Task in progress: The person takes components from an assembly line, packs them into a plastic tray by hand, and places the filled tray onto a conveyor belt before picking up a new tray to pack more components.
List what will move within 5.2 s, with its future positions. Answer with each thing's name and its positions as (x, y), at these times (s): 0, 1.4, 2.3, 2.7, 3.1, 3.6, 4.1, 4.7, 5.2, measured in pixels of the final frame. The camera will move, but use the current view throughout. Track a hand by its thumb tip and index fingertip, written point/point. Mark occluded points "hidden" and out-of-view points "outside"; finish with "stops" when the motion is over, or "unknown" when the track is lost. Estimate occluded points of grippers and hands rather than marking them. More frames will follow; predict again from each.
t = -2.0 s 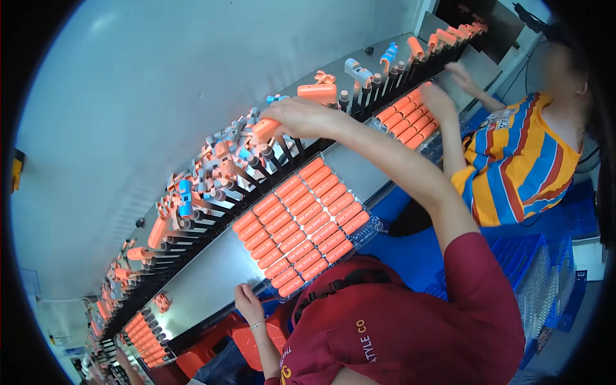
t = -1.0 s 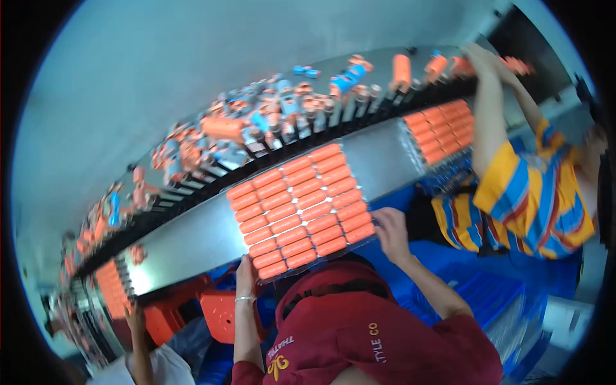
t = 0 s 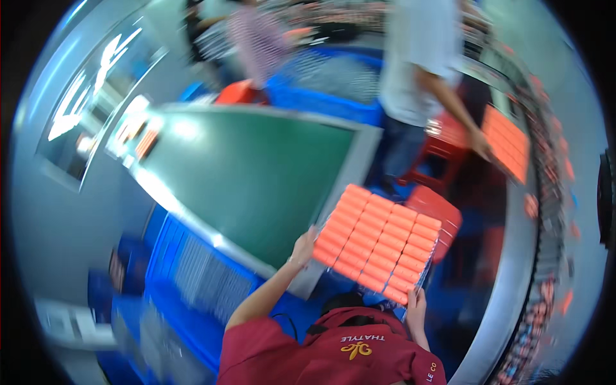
plastic tray full of orange shells: (375, 243) (223, 158) (223, 158) (223, 158) (223, 158) (223, 158) hidden hidden hidden
clear plastic tray: hidden (199, 279) (203, 289) (185, 290) (166, 289) (345, 281) (489, 311) (493, 342) (491, 344)
left hand: (314, 227)/(322, 238) (212, 285)/(210, 284) (199, 290)/(198, 288) (182, 295)/(182, 295) (162, 319)/(164, 318) (334, 329)/(346, 329) (452, 347)/(457, 349) (571, 313)/(573, 317) (571, 313)/(574, 319)
right hand: (410, 292)/(409, 291) (89, 268)/(108, 238) (249, 317)/(246, 314) (222, 296)/(227, 286) (210, 278)/(210, 285) (383, 294)/(401, 270) (482, 351)/(496, 350) (471, 378)/(468, 384) (474, 380)/(470, 384)

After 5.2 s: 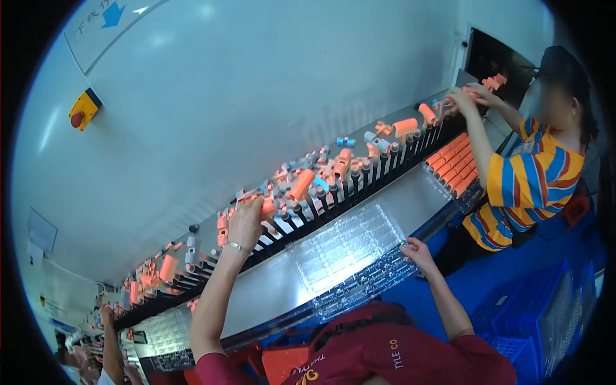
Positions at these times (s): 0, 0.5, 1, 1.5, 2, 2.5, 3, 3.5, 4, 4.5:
orange plastic shell: (267, 206) (306, 239) stops
orange plastic shell: (405, 125) (405, 125) (405, 125) (297, 189) (311, 249) stops
orange plastic shell: (427, 114) (427, 114) (427, 114) (427, 114) (427, 114) (248, 213) (304, 256) (319, 252) stops
orange plastic shell: hidden hidden hidden (422, 114) (422, 114) (422, 114) (422, 114) (422, 114) (422, 114) (240, 216)
left hand: (260, 217)/(260, 203) (303, 246)/(303, 230) (309, 211)/(314, 193) (289, 197)/(293, 182) (306, 256)/(306, 239) (252, 222)/(244, 218) (298, 262)/(295, 247) (330, 261)/(309, 245) (319, 225)/(319, 204) (241, 221)/(237, 206)
right hand: (400, 248)/(403, 239) (402, 241)/(403, 231) (409, 236)/(412, 228) (407, 239)/(410, 232) (404, 238)/(407, 231) (407, 241)/(409, 235) (405, 238)/(407, 232) (405, 238)/(407, 231) (408, 235)/(411, 228) (412, 228)/(415, 220)

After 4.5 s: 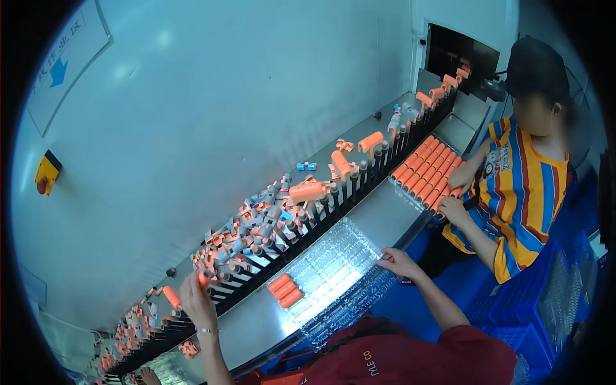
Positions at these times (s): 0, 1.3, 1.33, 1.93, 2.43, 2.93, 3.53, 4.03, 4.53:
orange plastic shell: (202, 280) (299, 307) stops
orange plastic shell: (341, 164) (301, 290) (304, 290) (310, 291) stops
orange plastic shell: (371, 141) (371, 141) (371, 141) (230, 257) (195, 293) (302, 311) stops
orange plastic shell: hidden (323, 176) (323, 176) (323, 176) (283, 216) (287, 276) (313, 284) stops
orange plastic shell: hidden (358, 153) (358, 153) (358, 153) (358, 153) (358, 153) (247, 246) (262, 291) (311, 273)
left hand: (202, 287)/(195, 274) (290, 314)/(287, 300) (290, 312)/(286, 298) (218, 271)/(226, 248) (196, 300)/(189, 289) (298, 320)/(295, 306) (247, 260)/(242, 239) (258, 292)/(254, 279) (305, 285)/(304, 268)
right hand: (379, 262)/(382, 253) (317, 289)/(306, 284) (319, 289)/(308, 283) (325, 265)/(318, 260) (302, 209)/(295, 206) (294, 283)/(287, 270) (325, 291)/(317, 288) stops

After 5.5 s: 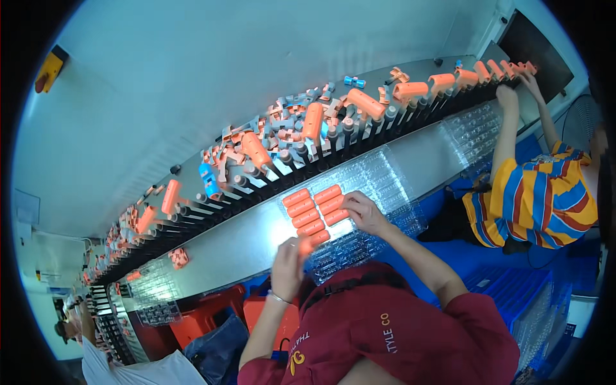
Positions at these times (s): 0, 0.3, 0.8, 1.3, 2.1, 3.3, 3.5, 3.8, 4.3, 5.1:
orange plastic shell: (306, 246) (324, 252) stops
orange plastic shell: (313, 122) (313, 122) (223, 166) (182, 188) (123, 237) (336, 218) stops
orange plastic shell: hidden hidden hidden hidden (383, 73) (383, 73) (383, 73) (338, 113) (282, 218) (324, 261)
orange plastic shell: hidden hidden hidden hidden hidden (482, 57) (482, 57) (482, 57) (401, 81) (340, 229)
left hand: (302, 253)/(300, 235) (320, 263)/(327, 247) (224, 175)/(215, 162) (185, 191)/(176, 181) (140, 229)/(129, 219) (337, 188)/(339, 175) (342, 134)/(351, 108) (299, 135)/(310, 116) (281, 229)/(277, 210) (319, 270)/(328, 253)
right hand: (350, 212)/(344, 209) (348, 215)/(342, 213) (348, 215)/(342, 212) (354, 205)/(348, 203) (351, 204)/(346, 201) (352, 211)/(347, 208) (355, 210)/(349, 208) (370, 203)/(363, 200) (396, 96)/(402, 87) (354, 235)/(343, 227)

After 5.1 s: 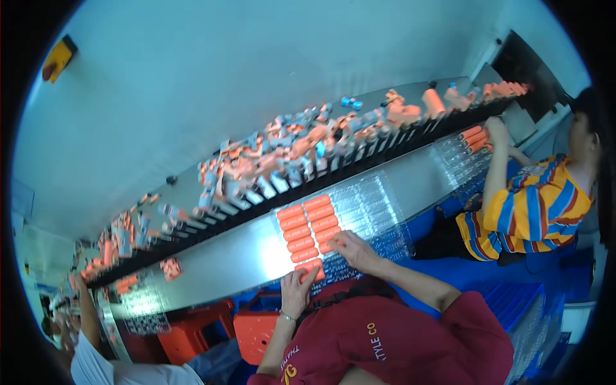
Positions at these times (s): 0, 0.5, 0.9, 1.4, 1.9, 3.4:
orange plastic shell: (313, 276) (323, 279) (305, 287) stops
orange plastic shell: (433, 102) (433, 102) (347, 151) (284, 259) (332, 233) (246, 164)
grey plastic insert: hidden hidden hidden (297, 247) (282, 260) hidden
left hand: (308, 285)/(316, 268) (320, 286)/(324, 272) (295, 301)/(287, 287) (286, 284)/(272, 269) (277, 274)/(275, 273) (229, 187)/(215, 180)
right hand: (342, 252)/(332, 243) (416, 100)/(412, 102) (363, 154)/(361, 135) (310, 246)/(305, 225) (334, 240)/(334, 222) (292, 174)/(288, 146)

